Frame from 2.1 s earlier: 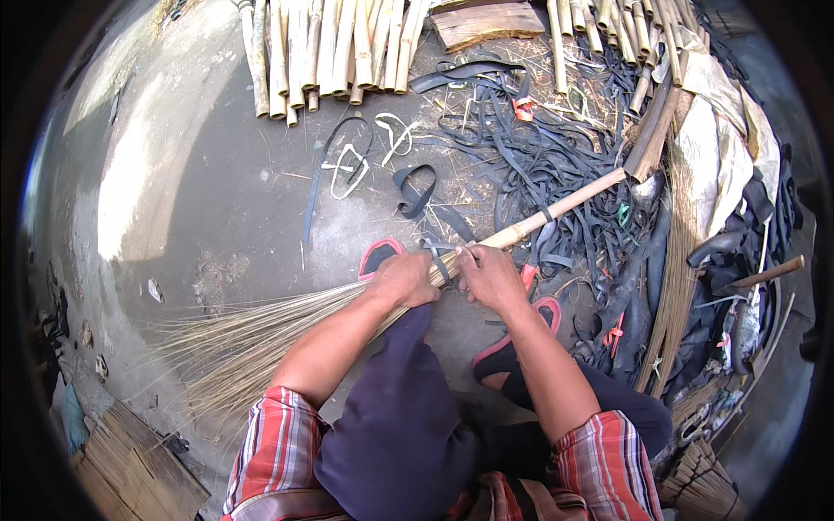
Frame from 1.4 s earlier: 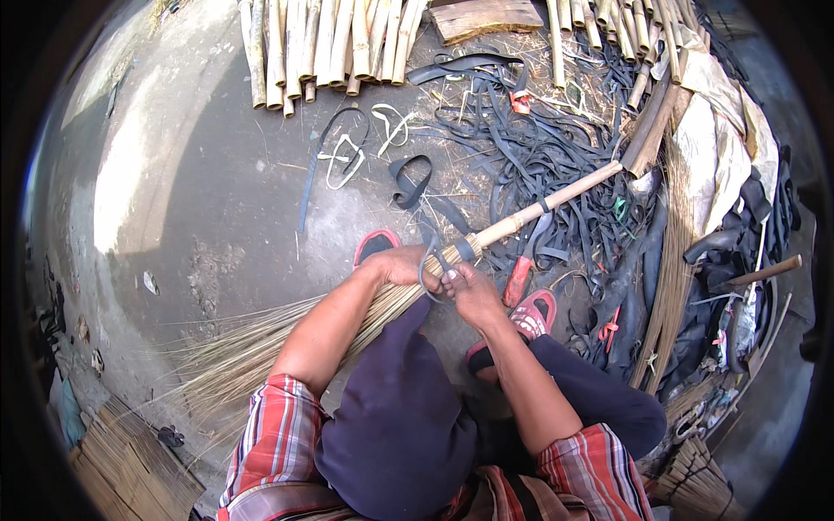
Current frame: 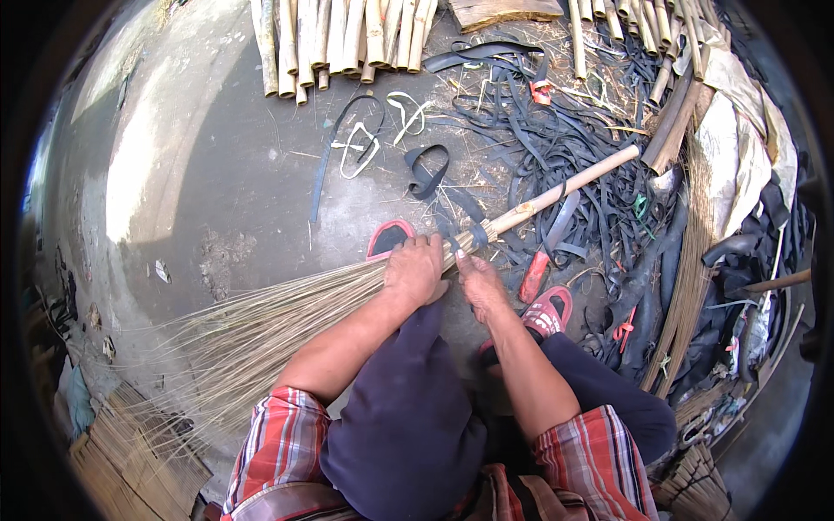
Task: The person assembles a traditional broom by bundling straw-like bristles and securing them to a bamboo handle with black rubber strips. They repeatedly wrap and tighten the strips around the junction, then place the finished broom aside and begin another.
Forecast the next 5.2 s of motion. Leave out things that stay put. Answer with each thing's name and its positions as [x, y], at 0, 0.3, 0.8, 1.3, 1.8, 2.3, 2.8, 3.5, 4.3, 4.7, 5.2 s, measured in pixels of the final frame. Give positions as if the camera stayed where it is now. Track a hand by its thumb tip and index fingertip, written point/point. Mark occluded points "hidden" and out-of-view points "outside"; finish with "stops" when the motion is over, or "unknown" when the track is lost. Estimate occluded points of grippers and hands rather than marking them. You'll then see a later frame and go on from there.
straw broom with bamboo handle: [453, 245] [456, 243] [460, 266] [458, 256] [455, 252] [453, 250] [454, 240] [443, 229] [449, 249] [451, 241] [447, 239]
black rubber strip: [455, 247] [459, 254] [462, 270] [460, 261] [457, 255] [455, 251] [457, 248] [461, 260] [448, 238] [454, 245] [448, 241]
left hand: [443, 276]/[432, 245] [439, 265]/[425, 244] [450, 293]/[450, 281] [450, 286]/[446, 269] [445, 286]/[437, 256] [443, 281]/[428, 244] [448, 264]/[428, 236] [451, 236]/[434, 239] [453, 265]/[438, 238] [452, 258]/[428, 232] [453, 253]/[429, 233]
right hand: [457, 249]/[453, 264] [461, 266]/[455, 276] [467, 276]/[463, 279] [469, 265]/[464, 275] [459, 257]/[454, 266] [457, 252]/[458, 265] [462, 260]/[455, 272] [492, 306]/[495, 315] [456, 237]/[465, 232] [464, 259]/[470, 256] [449, 262]/[462, 259]

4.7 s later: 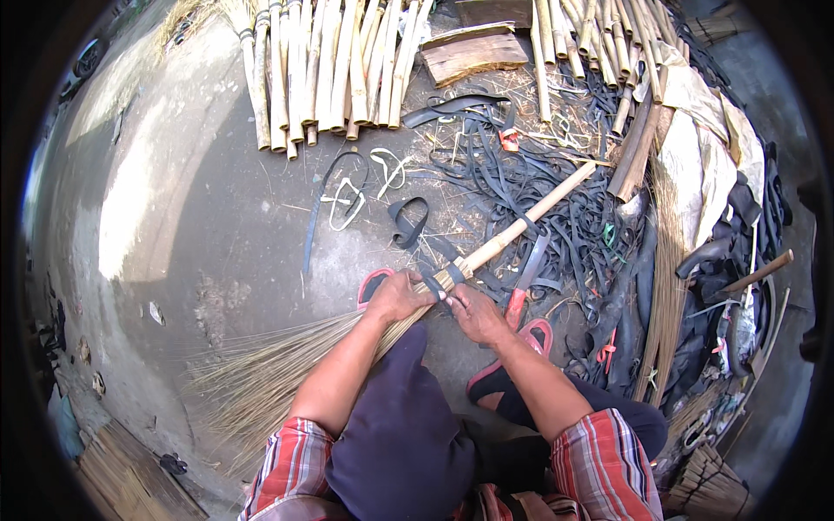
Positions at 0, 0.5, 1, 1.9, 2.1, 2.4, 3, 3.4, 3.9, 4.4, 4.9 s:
straw broom with bamboo handle: [434, 285] [431, 284] [433, 286] [432, 274] [402, 273] [369, 267] [355, 270] [277, 233] [127, 241] [266, 18] outside
black rubber strip: [437, 289] [431, 286] [433, 286] [438, 273] [421, 270] [384, 274] [384, 292] [299, 251] [133, 246] [268, 18] outside
left hand: [436, 301]/[412, 278] [436, 296]/[413, 280] [438, 301]/[415, 280] [433, 300]/[425, 274] [410, 325]/[407, 314] [347, 310]/[348, 301] [356, 285]/[354, 253] [252, 235]/[250, 233] [74, 238]/[86, 240] outside/[648, 422] [569, 458]/[614, 385]
right hand: [447, 301]/[452, 298] [434, 305]/[445, 301] [444, 304]/[454, 294] [458, 280]/[459, 253] [441, 283]/[444, 250] [397, 306]/[417, 273] [386, 322]/[403, 285] [450, 325]/[457, 297] [463, 321]/[482, 257] [396, 314]/[408, 306] [369, 115]/[409, 102]

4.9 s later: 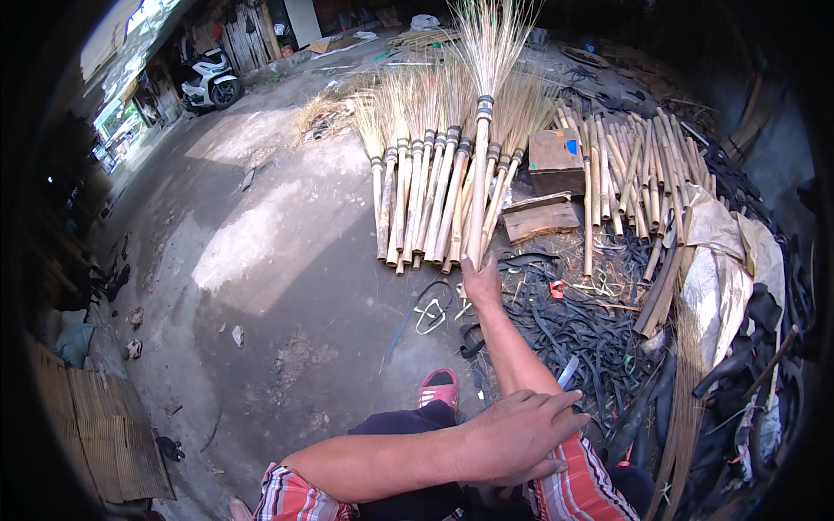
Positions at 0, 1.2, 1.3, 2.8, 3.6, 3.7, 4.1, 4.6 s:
straw broom with bamboo handle: [485, 104] [502, 155] stops
thick bundle of straw bristles: hidden outside outside outside hidden hidden hidden [702, 370]
left hand: [551, 466]/[582, 409] [452, 367]/[449, 350] [449, 362]/[446, 347] [440, 334]/[432, 323] [464, 352]/[465, 342] [469, 354]/[470, 342] [601, 400]/[600, 379] [709, 415]/[695, 419]
right hand: [463, 257]/[489, 253] outside outside outside unknown

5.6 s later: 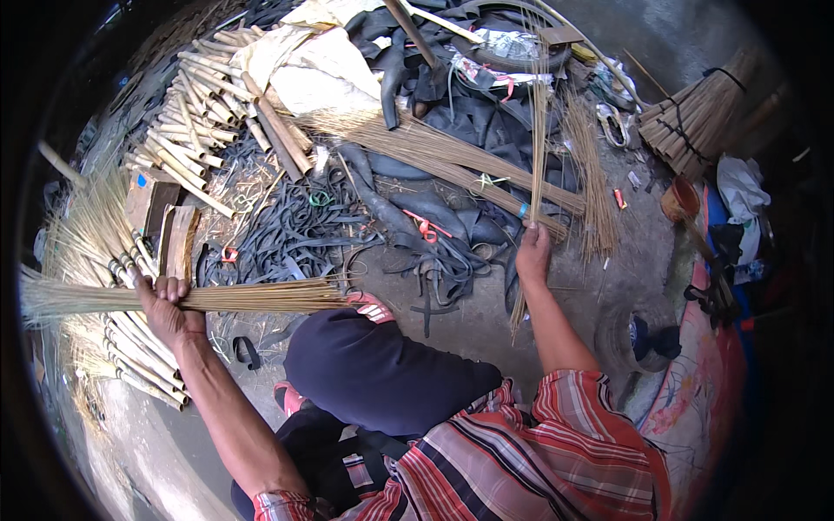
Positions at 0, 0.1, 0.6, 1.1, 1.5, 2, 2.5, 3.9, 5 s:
thick bundle of straw bristles: [169, 298] [161, 300] [154, 213] [107, 396] [133, 398] [163, 425] [165, 409] [169, 451] [175, 487]
thin bunch of straw bristles: [537, 182] [575, 209] hidden hidden hidden hidden hidden hidden hidden
left hand: [133, 271]/[149, 279] [123, 274]/[140, 284] [197, 236]/[205, 265] [174, 395]/[153, 385] [202, 389]/[184, 386] [182, 398]/[193, 400] [194, 382]/[203, 380] [200, 401]/[215, 406] [211, 440]/[224, 443]
right hand: [531, 224]/[525, 224] [562, 252]/[562, 252] [238, 227]/[236, 128] [119, 449]/[118, 436] [156, 432]/[154, 420] [245, 404]/[218, 365] [251, 401]/[244, 385] [239, 330]/[241, 326] [235, 212]/[236, 201]

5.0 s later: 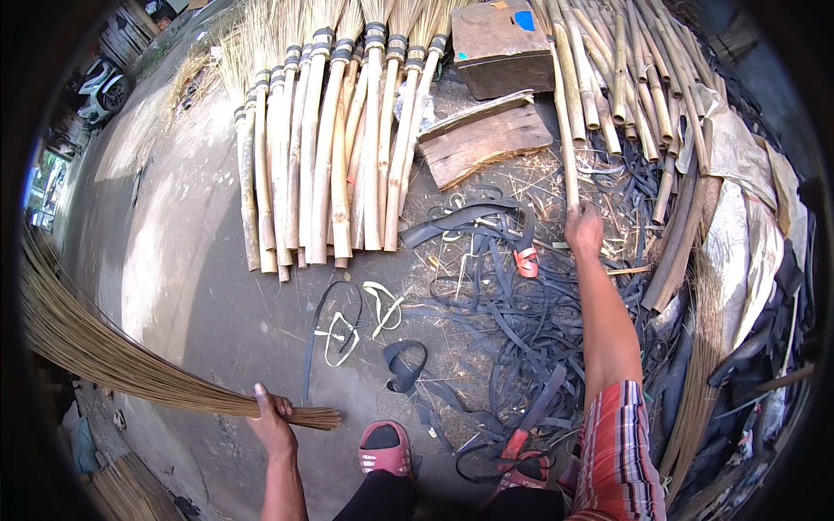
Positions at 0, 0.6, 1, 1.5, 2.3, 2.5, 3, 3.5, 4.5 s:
thick bundle of straw bristles: [150, 380] [179, 344] [161, 372] [167, 444] [289, 338] [306, 336] [325, 343] [291, 330] [302, 388]
bamboo handle: [567, 143] [604, 96] [660, 214] [401, 462] [469, 477] [467, 455] [451, 460] [363, 464] outside
left hand: [255, 385]/[267, 401] [276, 381]/[283, 398] [268, 395]/[281, 414] [253, 445]/[277, 459] [349, 457]/[367, 458] [330, 448]/[352, 442] [324, 412]/[349, 403] [292, 399]/[319, 378] [362, 427]/[359, 402]
right hand: [572, 212]/[582, 203] [607, 165]/[608, 175] [605, 271]/[604, 271] [457, 468]/[465, 443] [408, 448]/[412, 429] [421, 441]/[427, 422] [421, 438]/[431, 425] [403, 445]/[418, 432] [376, 462]/[372, 419]

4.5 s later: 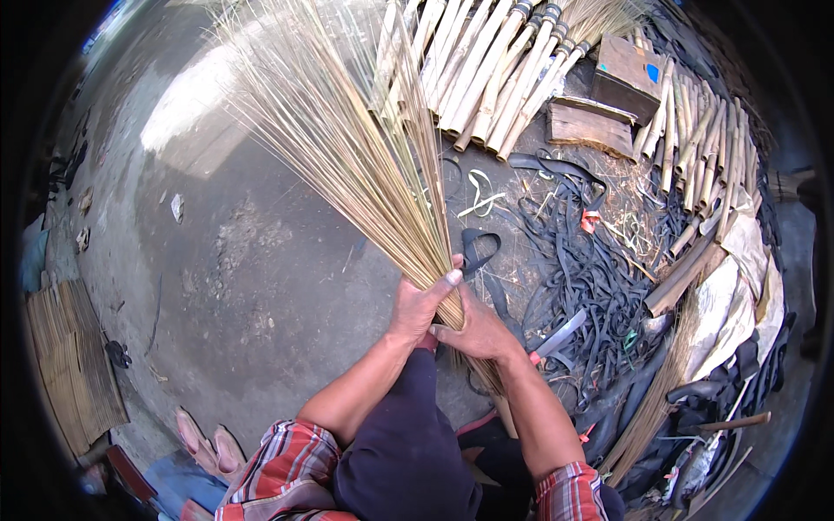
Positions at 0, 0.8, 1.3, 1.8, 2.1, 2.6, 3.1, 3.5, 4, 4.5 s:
thick bundle of straw bristles: [397, 221] [401, 229] [413, 229] [415, 230] [412, 238] [368, 335] [416, 315] [401, 319] [387, 324] [372, 339]
bamboo handle: [495, 391] hidden hidden hidden hidden [591, 347] [569, 267] [572, 279] [571, 284] [568, 288]
thin black rubber strip: hidden hidden hidden hidden hidden hidden [487, 365] [487, 365] [488, 366] [449, 310]
left hand: [455, 274]/[450, 255] [456, 280]/[451, 271] [458, 274]/[450, 262] [461, 277]/[458, 271] [464, 317]/[451, 310] [419, 353]/[415, 329] [421, 334]/[408, 313] [422, 333]/[414, 313] [422, 326]/[419, 316] [427, 325]/[428, 302]
right hand: [434, 324]/[444, 280] [434, 325]/[443, 305] [437, 319]/[441, 304] [439, 322]/[444, 306] [451, 325]/[458, 307] [448, 341]/[447, 329] [543, 346]/[548, 340] [515, 379]/[521, 369] [497, 362]/[498, 358] [445, 312]/[457, 304]

